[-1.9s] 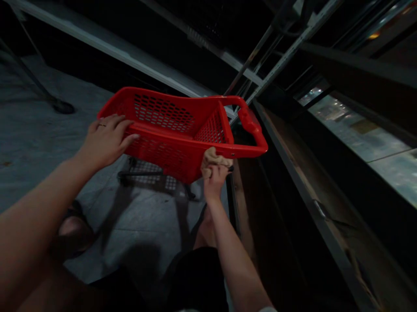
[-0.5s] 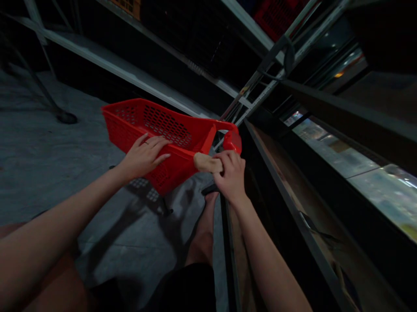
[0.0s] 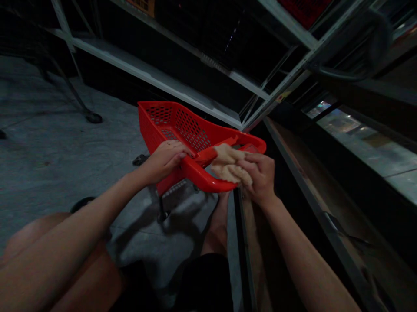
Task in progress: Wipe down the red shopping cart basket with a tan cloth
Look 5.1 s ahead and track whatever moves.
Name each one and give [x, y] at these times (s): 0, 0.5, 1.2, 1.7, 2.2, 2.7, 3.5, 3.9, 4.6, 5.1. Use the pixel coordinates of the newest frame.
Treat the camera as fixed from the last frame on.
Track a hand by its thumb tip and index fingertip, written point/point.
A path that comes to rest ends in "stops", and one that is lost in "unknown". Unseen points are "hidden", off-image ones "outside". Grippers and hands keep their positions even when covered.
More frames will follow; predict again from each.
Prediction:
red shopping cart: [186, 146] [194, 148] [207, 144] [204, 164] [204, 161] [211, 155] [227, 164] [222, 167] [222, 171] [223, 171]
tan cloth: [229, 165] [204, 180] [217, 159] [237, 154] [236, 156] [236, 149] [282, 162] [322, 100] [314, 109] [284, 149]
left hand: [185, 155]/[192, 160] [175, 159]/[182, 156] [224, 184]/[221, 175] [174, 166]/[176, 169] [157, 132]/[155, 145] [160, 123]/[158, 128] [234, 180]/[235, 163] [227, 177]/[232, 162] [223, 180]/[228, 166] [221, 175]/[227, 162]
right hand: [239, 170]/[236, 162] [202, 187]/[193, 176] [226, 170]/[218, 160] [247, 166]/[243, 153] [237, 166]/[238, 159] [221, 169]/[218, 159] [275, 164]/[283, 156] [325, 108]/[344, 94] [330, 100]/[354, 81] unknown

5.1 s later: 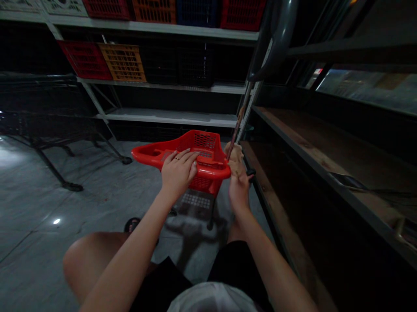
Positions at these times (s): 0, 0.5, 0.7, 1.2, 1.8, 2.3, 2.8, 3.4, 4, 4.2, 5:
red shopping cart: [197, 160] [193, 168] [200, 170] [196, 160] [199, 160] [202, 158] [196, 159] [199, 166] [192, 168] [189, 167] [193, 163]
tan cloth: [223, 133] [214, 163] [202, 158] [228, 164] [186, 156] [200, 169] [213, 168] [161, 162] [184, 178] [152, 177] [190, 172]
left hand: [195, 163]/[201, 154] [215, 167]/[210, 143] [199, 161]/[197, 149] [224, 167]/[228, 156] [181, 160]/[183, 156] [189, 172]/[196, 160] [206, 173]/[215, 165] [161, 162]/[167, 163] [182, 176]/[185, 173] [152, 173]/[154, 173] [182, 180]/[183, 173]

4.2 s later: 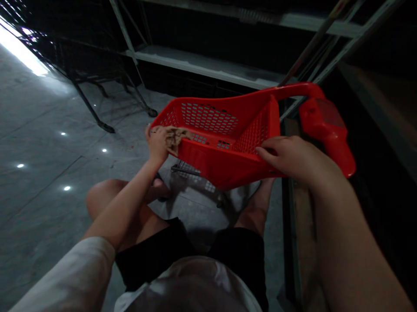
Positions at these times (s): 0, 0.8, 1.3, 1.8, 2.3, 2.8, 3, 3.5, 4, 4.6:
red shopping cart: [222, 139] [228, 134] [232, 137] [249, 141] [249, 131] [238, 138] [233, 134] [230, 137] [242, 132] [236, 145]
tan cloth: [174, 139] [219, 144] [184, 144] [228, 174] [216, 173] [195, 177] [186, 162] [213, 184] [219, 174] [208, 160]
left hand: [174, 134]/[177, 134] [207, 152]/[210, 143] [179, 150]/[179, 147] [214, 184]/[216, 172] [209, 173]/[208, 166] [193, 165]/[197, 166] [186, 153]/[193, 156] [206, 169]/[210, 170] [220, 164]/[219, 168] [213, 149]/[210, 153]
right hand: [258, 148]/[263, 159] [253, 143]/[258, 149] [251, 142]/[253, 147] [257, 151]/[259, 155] [231, 148]/[229, 152] [244, 158]/[237, 170] [238, 152]/[231, 160] [244, 157]/[244, 169] [242, 164]/[243, 169] [243, 196]/[242, 205]

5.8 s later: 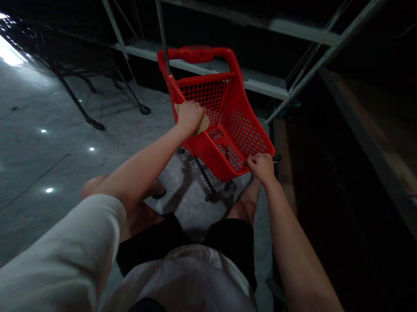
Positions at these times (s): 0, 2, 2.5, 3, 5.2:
red shopping cart: [218, 121] [211, 127] [192, 120] [187, 118] [180, 123]
tan cloth: hidden [176, 119] [196, 158] hidden hidden
right hand: [248, 158]/[246, 164] [232, 159]/[232, 166] [200, 135]/[189, 137] [196, 132]/[185, 135] [178, 146]/[181, 139]

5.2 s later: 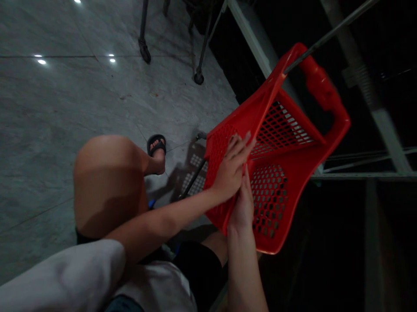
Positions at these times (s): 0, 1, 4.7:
red shopping cart: [261, 152] [274, 166] [274, 164]
tan cloth: hidden [234, 187] [222, 159]
left hand: [243, 159]/[259, 140] [232, 209]/[254, 200] [256, 152]/[241, 157]
right hand: [239, 174]/[240, 162] [256, 177]/[239, 160] [225, 160]/[221, 151]

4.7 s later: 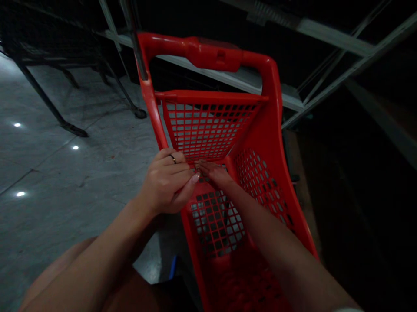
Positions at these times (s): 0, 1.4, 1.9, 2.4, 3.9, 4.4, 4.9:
red shopping cart: [228, 169] [217, 195] [215, 191] [216, 194] [214, 177] [215, 171] [208, 170]
tan cloth: [202, 173] hidden hidden [215, 179] [230, 195] [242, 153] [235, 161]
left hand: [197, 173]/[189, 187] [203, 225]/[190, 232] [207, 228]/[195, 230] [208, 229]/[193, 234] [215, 235]/[205, 233] [227, 229]/[215, 230] [229, 228]/[218, 227]

